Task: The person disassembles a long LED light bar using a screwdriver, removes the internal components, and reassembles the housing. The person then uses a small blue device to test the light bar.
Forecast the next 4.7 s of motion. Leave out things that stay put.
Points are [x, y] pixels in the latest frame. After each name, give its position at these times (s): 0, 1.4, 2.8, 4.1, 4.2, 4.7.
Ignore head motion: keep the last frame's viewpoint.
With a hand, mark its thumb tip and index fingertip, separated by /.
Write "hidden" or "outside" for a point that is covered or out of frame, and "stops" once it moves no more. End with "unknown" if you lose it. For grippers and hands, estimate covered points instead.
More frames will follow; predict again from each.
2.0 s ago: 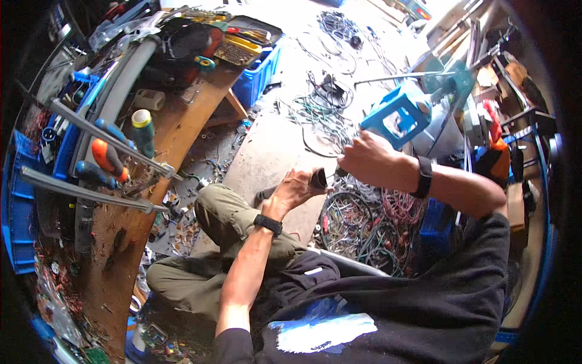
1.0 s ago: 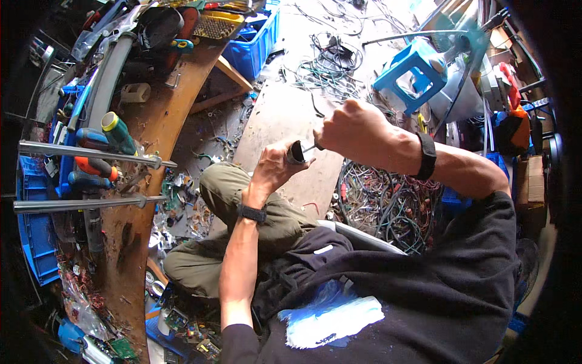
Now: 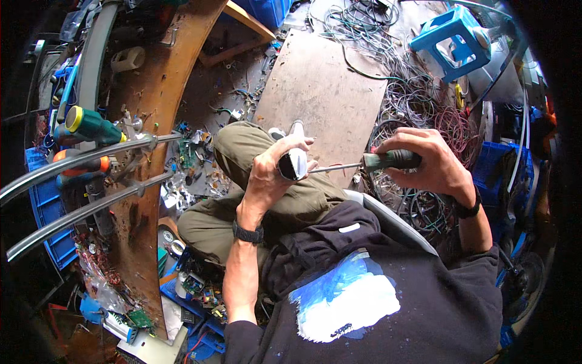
long LED light bar: [295, 153] [300, 148] [310, 145] [308, 154] [308, 148] [307, 146]
green-handled screwdriver: [373, 162] [368, 160] [330, 137] [324, 146] [328, 143] [339, 133]
left hand: [311, 165]/[305, 146] [323, 154]/[308, 135] [322, 163]/[309, 144] [317, 166]/[308, 143] [315, 166]/[311, 142] [325, 169]/[308, 145]
right hand: [392, 171]/[382, 152] [385, 177]/[385, 150] [331, 162]/[338, 143] [322, 175]/[325, 151] [326, 169]/[330, 147] [330, 158]/[332, 138]

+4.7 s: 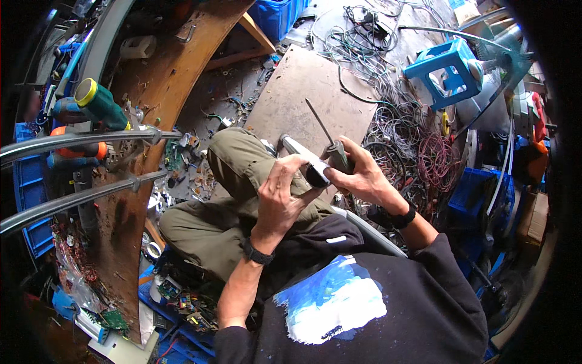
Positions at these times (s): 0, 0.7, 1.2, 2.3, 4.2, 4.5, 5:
long LED light bar: [303, 159] [304, 159] [301, 161] [293, 157] [263, 154] [259, 188] [258, 221]
green-handled screwdriver: [335, 150] [339, 165] [337, 165] [337, 160] [381, 142] [368, 147] [368, 131]
black cylindrical battery handle: hidden hidden hidden hidden [285, 141] [353, 110] [370, 121]
left hand: [317, 184]/[305, 158] [322, 193]/[317, 165] [319, 194]/[314, 166] [299, 182]/[283, 158] [283, 157]/[270, 151] [184, 287]/[164, 272] [138, 361]/[131, 347]
right hand: [324, 173]/[326, 154] [335, 180]/[346, 168] [330, 181]/[343, 167] [340, 174]/[335, 163] [368, 142]/[373, 144] [364, 122]/[352, 133] [375, 100]/[357, 112]

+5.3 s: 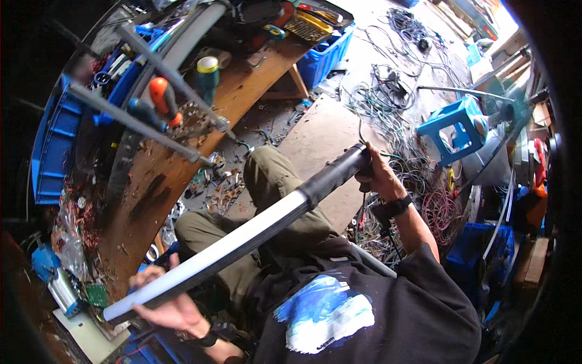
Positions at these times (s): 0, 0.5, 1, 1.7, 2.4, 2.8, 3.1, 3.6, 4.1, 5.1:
long LED light bar: [241, 241] [172, 289] [166, 319] [161, 309] [177, 309] [163, 323] [159, 331] [152, 335] [155, 339] [152, 334]
green-handled screwdriver: [366, 177] [289, 214] [260, 229] [241, 236] [232, 268] [245, 247] [256, 245] [249, 236] [233, 218] [232, 225]
black cylindrical battery handle: [353, 161] [250, 215] [222, 244] [218, 256] [207, 287] [227, 262] [234, 265] [222, 260] [192, 244] [206, 261]
left hand: [135, 304]/[135, 281] [147, 298]/[154, 296] [142, 338]/[147, 332] [135, 318]/[147, 325] [160, 312]/[165, 316] [142, 329]/[152, 334] [129, 344]/[139, 348] [131, 347]/[139, 347] [137, 360]/[141, 356] [126, 352]/[135, 352]
right hand: [365, 140]/[352, 154] [256, 188]/[260, 204] [229, 213]/[245, 233] [226, 271]/[218, 235] [224, 299]/[197, 268] [237, 277]/[226, 248] [245, 281]/[230, 251] [237, 267]/[222, 239] [217, 228]/[221, 223] [221, 246]/[214, 228]

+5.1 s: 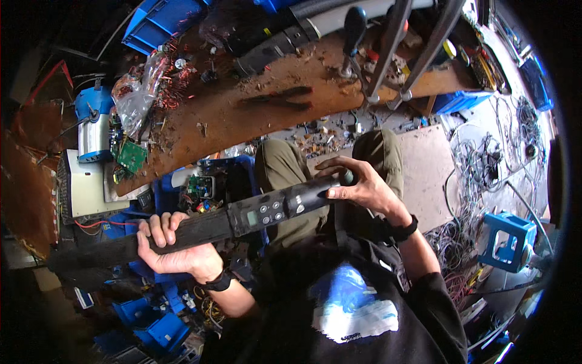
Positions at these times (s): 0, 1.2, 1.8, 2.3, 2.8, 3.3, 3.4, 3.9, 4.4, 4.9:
long LED light bar: [186, 233] [171, 245] [178, 238] [189, 231] [192, 233] [182, 231] [180, 231] [182, 228] stops
green-handled screwdriver: [346, 178] [274, 76] stops
black cylindrical battery handle: [311, 195] [261, 199] [280, 218] [301, 225] [322, 230] [313, 207] [316, 207] [312, 197] [314, 197] [319, 203]
left hand: [135, 235]/[146, 240] [146, 248]/[154, 250] [139, 233]/[149, 238] [140, 218]/[149, 227] [139, 223]/[150, 233] [137, 222]/[150, 236] [135, 223]/[148, 237] [145, 217]/[157, 232] stops
right hand: [325, 190]/[325, 170] [280, 187]/[264, 143] [291, 227]/[287, 207] [308, 248]/[300, 228] [314, 222]/[318, 235] [329, 194]/[318, 199] [327, 220]/[318, 191] [327, 192]/[322, 175] [326, 201]/[317, 183] [335, 204]/[324, 186]

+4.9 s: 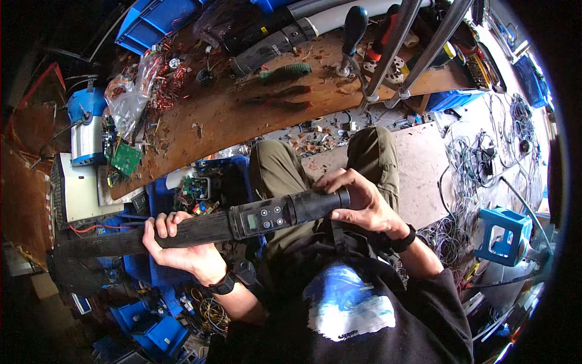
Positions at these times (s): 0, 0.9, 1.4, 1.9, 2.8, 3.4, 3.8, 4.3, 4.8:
black cylindrical battery handle: [320, 203] [324, 207] [323, 206] [324, 204] [328, 214] [333, 216] [334, 219] [334, 217] [329, 212]
right hand: [336, 204]/[324, 185] [333, 220]/[326, 191] [336, 209]/[325, 196] [332, 213]/[327, 191] [336, 231]/[332, 199] [340, 234]/[336, 192] [340, 244]/[332, 206] [344, 243]/[340, 194] [340, 216]/[335, 193]

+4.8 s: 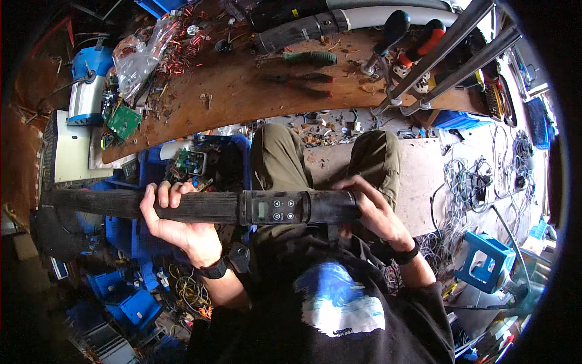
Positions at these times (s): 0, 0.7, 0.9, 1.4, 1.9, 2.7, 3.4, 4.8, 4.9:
black cylindrical battery handle: [335, 207] [330, 205] [330, 203] [333, 201] [324, 215] [359, 205] [381, 209] [246, 95] [246, 95]
left hand: [145, 187]/[153, 200] [147, 187]/[154, 204] [148, 187]/[155, 203] [141, 188]/[151, 204] [168, 177]/[170, 189] [169, 182]/[172, 190] [164, 181]/[169, 196] [166, 197]/[171, 203] [168, 195]/[174, 202]
right hand: [342, 212]/[339, 189] [355, 200]/[340, 188] [347, 203]/[336, 193] [341, 212]/[344, 185] [316, 232]/[321, 210] [363, 209]/[342, 190] [387, 202]/[355, 192] [250, 239]/[234, 206] [249, 240]/[235, 207]

